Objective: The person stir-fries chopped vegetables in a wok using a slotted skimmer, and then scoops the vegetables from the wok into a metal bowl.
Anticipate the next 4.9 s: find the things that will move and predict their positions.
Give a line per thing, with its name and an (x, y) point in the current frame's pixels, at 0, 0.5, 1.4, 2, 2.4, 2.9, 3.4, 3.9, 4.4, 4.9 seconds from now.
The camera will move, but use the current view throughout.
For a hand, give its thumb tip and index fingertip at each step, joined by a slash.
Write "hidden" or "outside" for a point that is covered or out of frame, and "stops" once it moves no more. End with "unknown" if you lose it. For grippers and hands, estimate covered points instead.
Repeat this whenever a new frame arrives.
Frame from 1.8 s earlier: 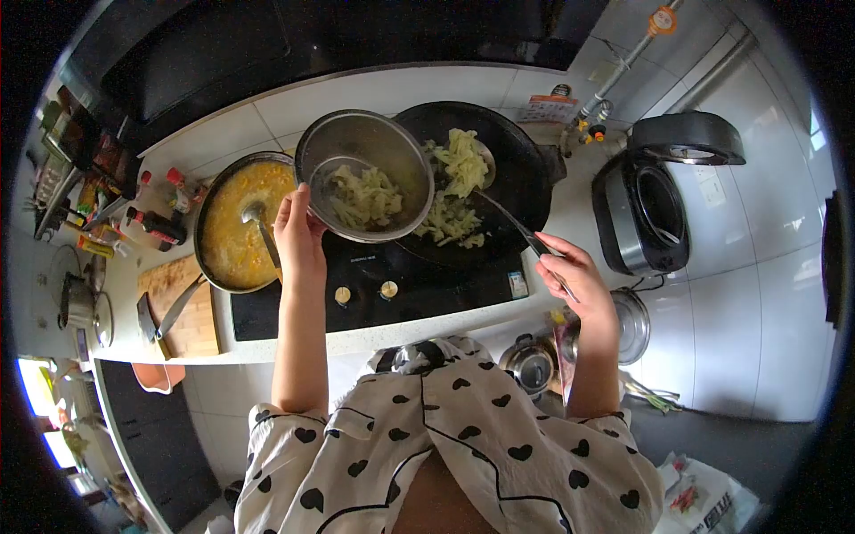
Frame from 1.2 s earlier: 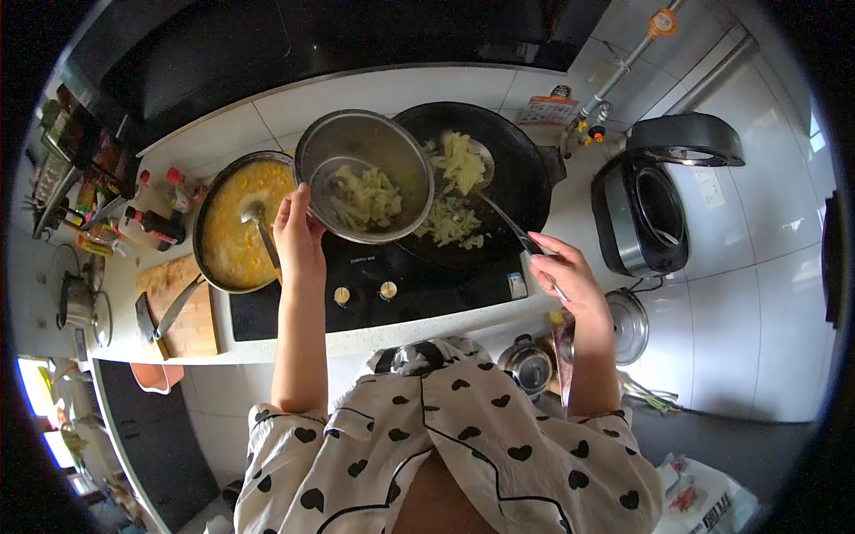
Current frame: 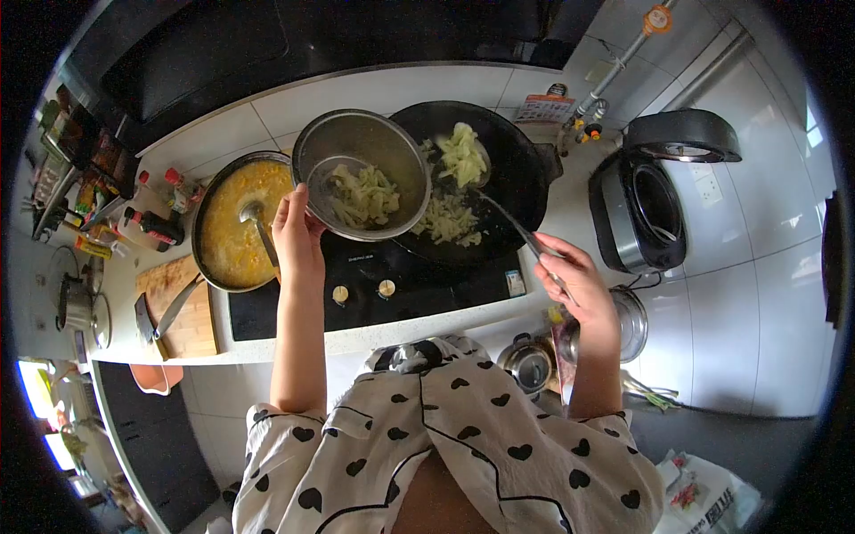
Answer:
stainless steel bowl: (361, 175) (361, 175) (363, 181) (363, 183) (344, 181) (343, 182) (346, 181) stops
metal slotted skimmer: (504, 211) (508, 206) (420, 223) (450, 183) (521, 185) (470, 176) (520, 175) (488, 201) (506, 203) (485, 215)
left hand: (297, 186)/(304, 198) (297, 187)/(303, 197) (298, 191)/(305, 198) (295, 194)/(305, 201) (276, 195)/(285, 196) (272, 198)/(282, 193) (273, 199)/(286, 190) stops
right hand: (544, 259)/(536, 235) (540, 255)/(536, 230) (484, 298)/(472, 255) (508, 277)/(503, 234) (535, 244)/(539, 215) (514, 231)/(497, 203) (558, 247)/(548, 211) (513, 255)/(515, 230) (526, 257)/(528, 229) (517, 252)/(509, 232)

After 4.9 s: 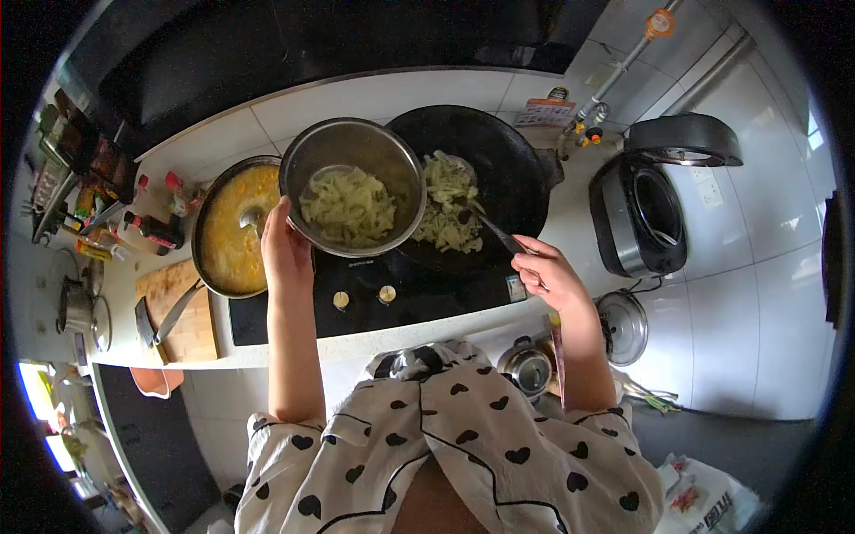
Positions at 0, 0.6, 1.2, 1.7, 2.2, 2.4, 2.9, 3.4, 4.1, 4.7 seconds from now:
stainless steel bowl: (353, 187) (355, 188) (360, 187) (363, 185) (364, 185) (364, 185) (366, 183) (374, 181) (385, 177) (384, 176)
metal slotted skimmer: (486, 222) (502, 218) (506, 208) (507, 205) (507, 207) (507, 205) (517, 184) (432, 216) (464, 189) (482, 177)
left hand: (279, 203)/(289, 195) (283, 204)/(295, 194) (288, 199)/(300, 193) (291, 196)/(302, 190) (296, 192)/(306, 193) (296, 194)/(306, 195) (299, 193)/(311, 192) (296, 191)/(311, 187) (303, 189)/(318, 186) (305, 184)/(317, 185)
right hand: (518, 260)/(511, 239) (539, 257)/(534, 234) (542, 258)/(540, 233) (545, 260)/(541, 233) (543, 264)/(542, 235) (545, 262)/(542, 233) (565, 272)/(563, 230) (504, 304)/(494, 260) (529, 291)/(517, 247) (526, 280)/(530, 237)

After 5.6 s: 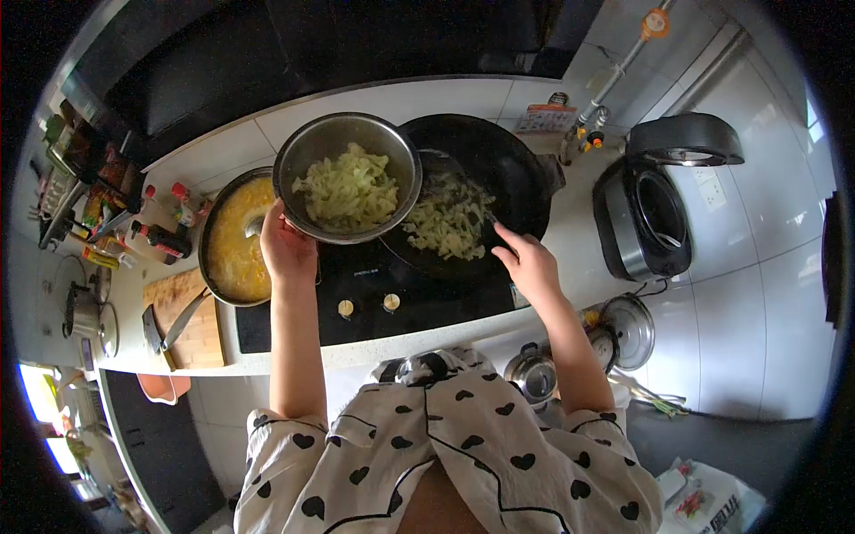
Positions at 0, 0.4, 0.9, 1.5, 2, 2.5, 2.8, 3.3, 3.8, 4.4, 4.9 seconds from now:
stainless steel bowl: (347, 178) (353, 176) (358, 179) (358, 183) (355, 181) (343, 179) (345, 182) (344, 181) (336, 184) (359, 188) (367, 187)
metal slotted skimmer: (470, 191) (479, 228) (506, 246) (522, 187) (463, 220) (463, 225) (513, 205) (460, 232) (474, 226) (497, 221) (506, 216)
left hand: (277, 202)/(290, 194) (280, 200)/(296, 194) (288, 201)/(301, 195) (288, 205)/(300, 199) (283, 206)/(298, 197) (274, 209)/(288, 198) (275, 211)/(288, 200) (275, 208)/(287, 200) (267, 213)/(281, 204) (285, 212)/(299, 204) (296, 205)/(309, 203)
right hand: (501, 250)/(499, 225) (535, 279)/(523, 259) (568, 298)/(559, 275) (544, 245)/(546, 223) (488, 267)/(486, 253) (509, 257)/(495, 245) (535, 262)/(534, 243) (489, 273)/(482, 258) (518, 262)/(505, 247) (537, 269)/(526, 250) (550, 274)/(538, 251)

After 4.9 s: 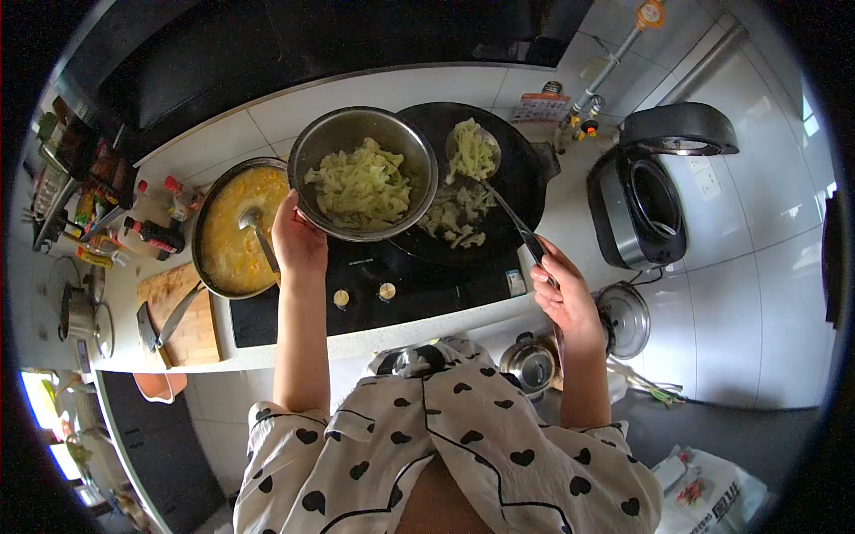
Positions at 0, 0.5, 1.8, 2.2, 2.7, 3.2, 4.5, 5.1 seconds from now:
stainless steel bowl: (362, 174) (370, 170) (366, 170) (374, 171) (374, 170) (380, 171) (400, 164) (398, 168)
metal slotted skimmer: (502, 202) (508, 213) (506, 208) (515, 207) (513, 207) (502, 187) (456, 178) (471, 180)
left hand: (291, 193)/(303, 191) (299, 187)/(310, 187) (296, 189)/(307, 185) (302, 188)/(314, 183) (304, 183)/(315, 184) (310, 182)/(323, 179) (326, 176)/(336, 174) (320, 184)/(334, 180)
right hand: (547, 259)/(535, 236) (556, 262)/(540, 255) (555, 262)/(540, 250) (557, 262)/(539, 244) (554, 264)/(539, 243) (560, 280)/(545, 242) (513, 284)/(505, 239) (512, 281)/(513, 239)

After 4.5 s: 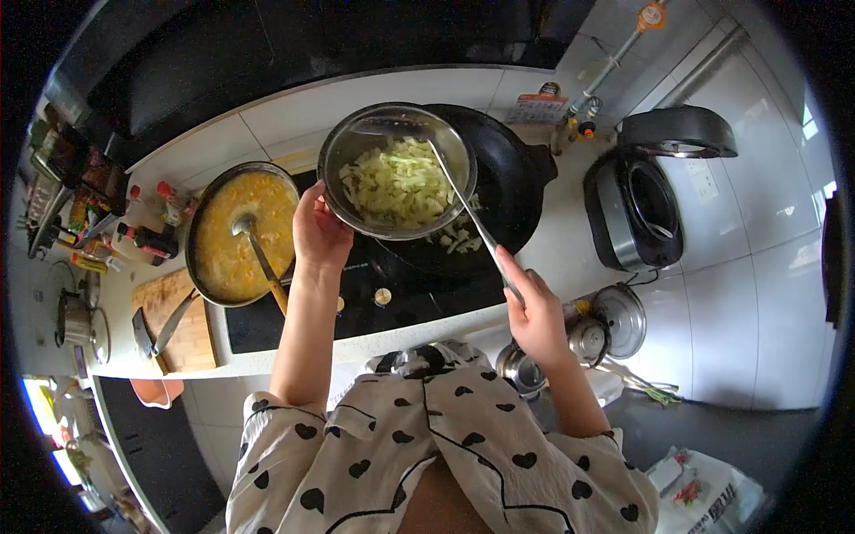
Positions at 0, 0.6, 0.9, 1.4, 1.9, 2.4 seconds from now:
stainless steel bowl: (397, 171) (395, 175) (394, 177) (355, 169) (333, 169) (325, 165)
metal slotted skimmer: (454, 186) (470, 188) (478, 191) (495, 194) (455, 236) (456, 202)
left hand: (322, 183)/(331, 181) (315, 191)/(329, 187) (316, 194)/(329, 190) (283, 198)/(294, 194) (264, 207)/(275, 200) (259, 208)/(268, 201)
right hand: (512, 293)/(505, 249) (511, 291)/(513, 249) (517, 290)/(519, 245) (521, 263)/(520, 238) (494, 292)/(491, 269) (481, 256)/(483, 226)

